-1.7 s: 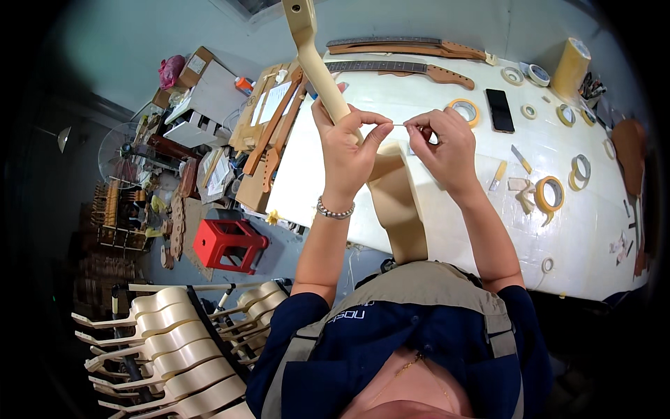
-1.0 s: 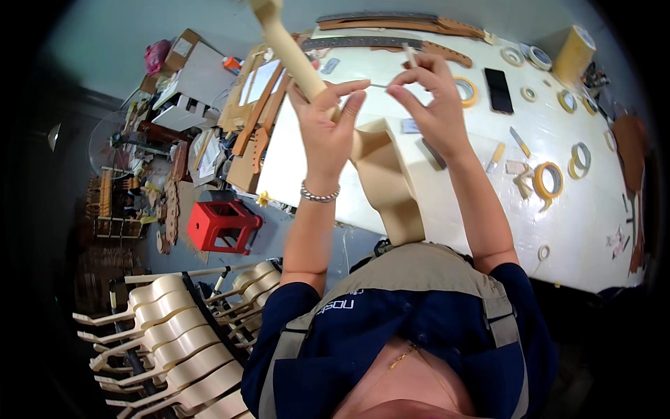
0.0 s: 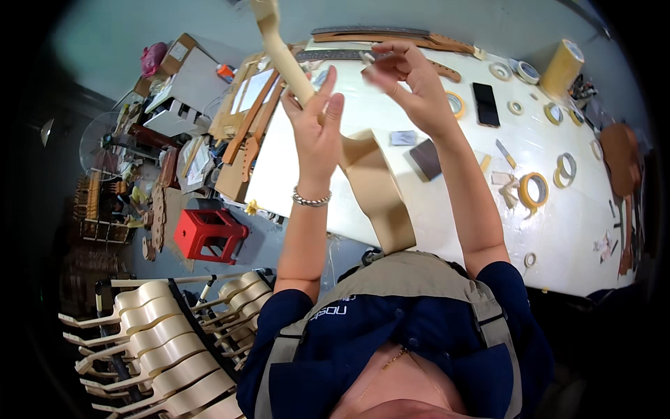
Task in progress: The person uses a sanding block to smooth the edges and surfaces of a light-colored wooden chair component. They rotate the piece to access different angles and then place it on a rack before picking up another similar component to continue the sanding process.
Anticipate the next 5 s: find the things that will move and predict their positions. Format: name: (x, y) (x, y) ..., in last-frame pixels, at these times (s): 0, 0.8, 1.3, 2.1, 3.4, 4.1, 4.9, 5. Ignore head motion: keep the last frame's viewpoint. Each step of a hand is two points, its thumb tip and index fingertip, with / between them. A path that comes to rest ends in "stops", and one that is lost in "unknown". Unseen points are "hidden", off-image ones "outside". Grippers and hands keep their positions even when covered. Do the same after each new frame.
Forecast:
cream ukulele: (356, 152) (357, 150) (352, 148) (362, 150) (340, 144) (241, 277) (328, 361) (327, 361)
small white tape roll: (368, 58) (390, 65) (403, 69) outside hidden (472, 229) stops
left hand: (347, 97)/(338, 73) (364, 107)/(358, 105) (352, 95)/(344, 94) (360, 103)/(339, 72) (275, 109)/(281, 94) (183, 271)/(176, 273) (328, 368)/(329, 370) (327, 368)/(328, 371)
right hand: (374, 76)/(375, 50) (383, 103)/(383, 105) (372, 103)/(378, 81) outside (454, 222)/(459, 211) (353, 237)/(346, 248) (373, 299)/(376, 299) (374, 304)/(377, 304)

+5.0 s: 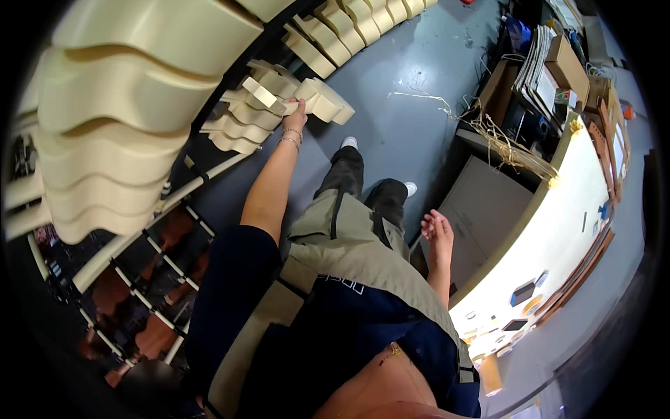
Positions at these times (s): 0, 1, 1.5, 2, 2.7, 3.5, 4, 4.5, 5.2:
cream ukulele: (312, 96) (271, 88) (281, 86) hidden hidden hidden hidden hidden hidden
cream ukulele: hidden hidden hidden (349, 133) (536, 282) (567, 263) (551, 293) (551, 279) (553, 280)
left hand: (303, 101)/(296, 101) (250, 55)/(254, 62) (257, 73)/(252, 67) (339, 109)/(333, 115) (600, 293)/(598, 281) (609, 245)/(604, 235) (585, 321)/(591, 316) (587, 325)/(597, 309) (604, 284)/(604, 272)
right hand: (438, 216)/(431, 212) (400, 220)/(399, 220) (394, 221)/(396, 221) (401, 224)/(403, 218) (509, 299)/(510, 272) (498, 321)/(508, 291) (493, 313)/(496, 299) (482, 284)/(485, 283) (487, 293)/(492, 295)

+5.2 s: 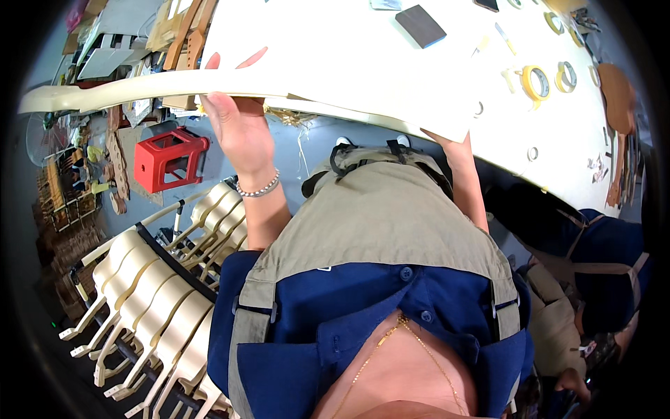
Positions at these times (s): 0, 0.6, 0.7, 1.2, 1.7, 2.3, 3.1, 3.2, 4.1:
cream ukulele: (325, 86) (298, 109) (292, 113) (293, 102) (297, 101) (362, 71) (308, 67) (308, 69) (312, 88)
left hand: (203, 96)/(214, 56) (216, 127)/(230, 110) (235, 130)/(249, 116) (227, 133)/(237, 121) (211, 99)/(208, 87) (338, 53)/(344, 29) (219, 63)/(224, 52) (218, 73)/(224, 64) (244, 73)/(249, 59)
right hand: (422, 123)/(430, 100) (383, 144)/(409, 71) (371, 159)/(388, 76) (453, 116)/(425, 62) (403, 119)/(436, 63) (405, 112)/(438, 51) (456, 102)/(427, 83) (459, 104)/(428, 79) (462, 111)/(433, 94)

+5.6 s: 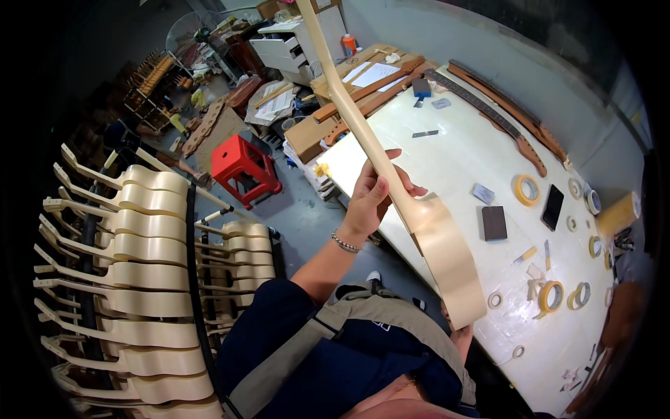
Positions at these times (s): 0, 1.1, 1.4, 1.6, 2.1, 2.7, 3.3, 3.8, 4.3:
cream ukulele: (424, 218) (336, 182) (414, 182) (457, 171) (458, 190) (457, 205) (470, 208) (467, 204) (450, 219)
long strip of masking tape: hidden hidden hidden hidden (469, 103) (438, 158) (386, 205) (202, 176) (357, 205)
left hand: (380, 178)/(397, 152) (355, 159)/(342, 138) (415, 136)/(406, 109) (475, 151)/(469, 117) (472, 108)/(463, 85) (418, 160)/(410, 165) (296, 186)/(302, 193) (144, 193)/(150, 191) (359, 196)/(359, 194)
right hand: (474, 295)/(462, 285) (475, 265)/(444, 257) (417, 223)/(448, 167) (436, 175)/(461, 131) (443, 175)/(468, 137) (474, 144)/(469, 118) (485, 157)/(475, 138) (504, 183)/(487, 158) (449, 185)/(463, 154)

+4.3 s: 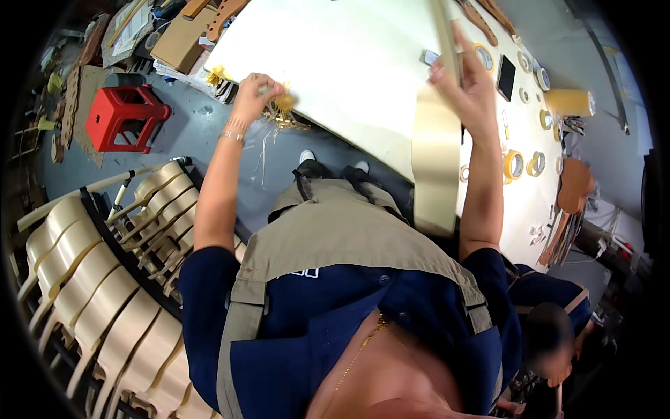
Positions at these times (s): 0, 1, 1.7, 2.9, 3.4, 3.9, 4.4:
cream ukulele: (438, 115) (413, 151) (426, 144) (425, 142) (423, 139) (420, 142) (423, 146)
yellow-handled scraper blade: hidden (478, 127) (404, 49) (421, 69) (450, 119) (461, 139) (488, 113)
long strip of masking tape: (281, 103) (285, 89) stops
left hand: (279, 89)/(277, 87) (411, 102)/(397, 98) (427, 132)/(404, 99) (417, 115)/(403, 99) (404, 105)/(410, 99) (401, 104)/(407, 97) (427, 127)/(401, 96)
right hand: (433, 72)/(447, 32) (475, 124)/(482, 136) (398, 48)/(395, 47) (410, 72)/(402, 65) (434, 109)/(432, 105) (443, 131)/(442, 124) (480, 116)/(482, 107)

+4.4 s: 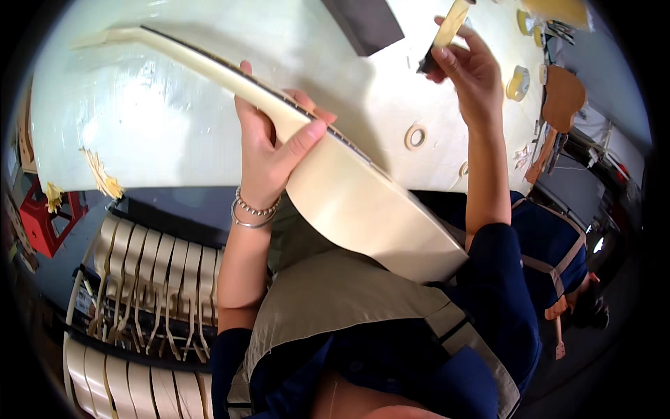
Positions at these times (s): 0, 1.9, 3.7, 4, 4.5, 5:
cream ukulele: (319, 157) (316, 151) (148, 35) (223, 56) (185, 53) (176, 51)
dark sanding block: (363, 21) (313, 91) (429, 113) (382, 131) (365, 121) (290, 53)
yellow-handled scraper blade: (445, 34) (443, 50) stops
left hand: (315, 121)/(254, 66) (246, 97)/(266, 65) (243, 41)/(251, 36) (256, 61)/(292, 2) outside outside
right hand: (432, 49)/(433, 26) (290, 65)/(288, 42) (444, 93)/(431, 67) (383, 129)/(375, 102) (358, 128)/(356, 98) (249, 39)/(260, 5)

